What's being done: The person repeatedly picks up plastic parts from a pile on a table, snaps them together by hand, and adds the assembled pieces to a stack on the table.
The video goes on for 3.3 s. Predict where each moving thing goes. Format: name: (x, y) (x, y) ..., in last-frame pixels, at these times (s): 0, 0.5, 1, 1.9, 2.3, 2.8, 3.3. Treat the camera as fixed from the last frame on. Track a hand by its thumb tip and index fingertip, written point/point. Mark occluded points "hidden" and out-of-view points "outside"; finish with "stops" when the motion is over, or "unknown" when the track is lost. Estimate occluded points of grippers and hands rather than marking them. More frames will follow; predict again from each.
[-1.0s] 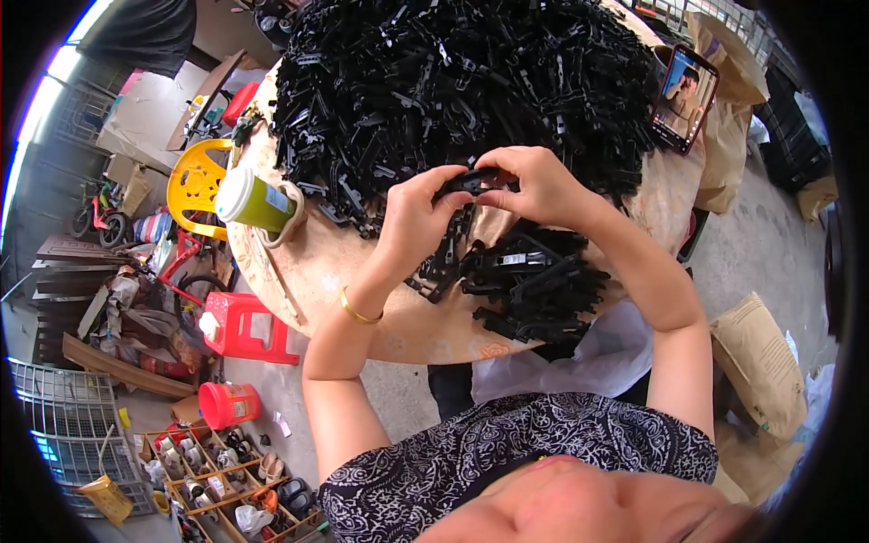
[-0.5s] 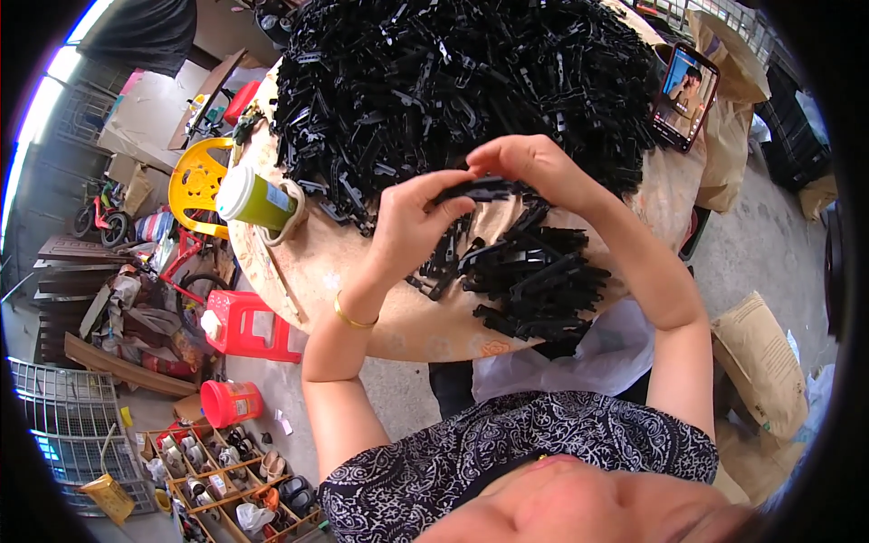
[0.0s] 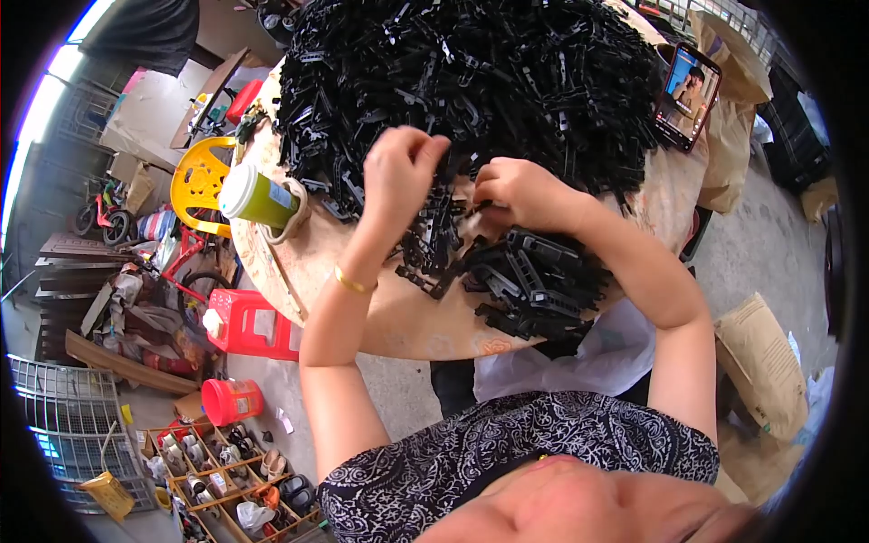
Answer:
black plastic clip part: hidden (414, 123) (465, 177) (474, 170) (478, 171) (481, 225) hidden
black plastic clip part: (482, 206) (492, 149) (498, 146) (498, 169) (495, 167) (492, 220) hidden
bunch of assembled black plastic clips: (535, 284) (535, 284) (535, 284) (535, 284) (535, 284) (535, 284) (560, 313)
left hand: (445, 147)/(431, 142) (407, 132)/(400, 132) (468, 179)/(475, 152) (471, 186)/(469, 153) (468, 186)/(470, 156) (469, 238)/(472, 208) (551, 356)/(580, 335)
right hand: (489, 214)/(478, 202) (499, 164)/(478, 132) (487, 164)/(478, 135) (483, 193)/(479, 151) (489, 183)/(487, 156) (545, 257)/(510, 165) (583, 359)/(570, 310)

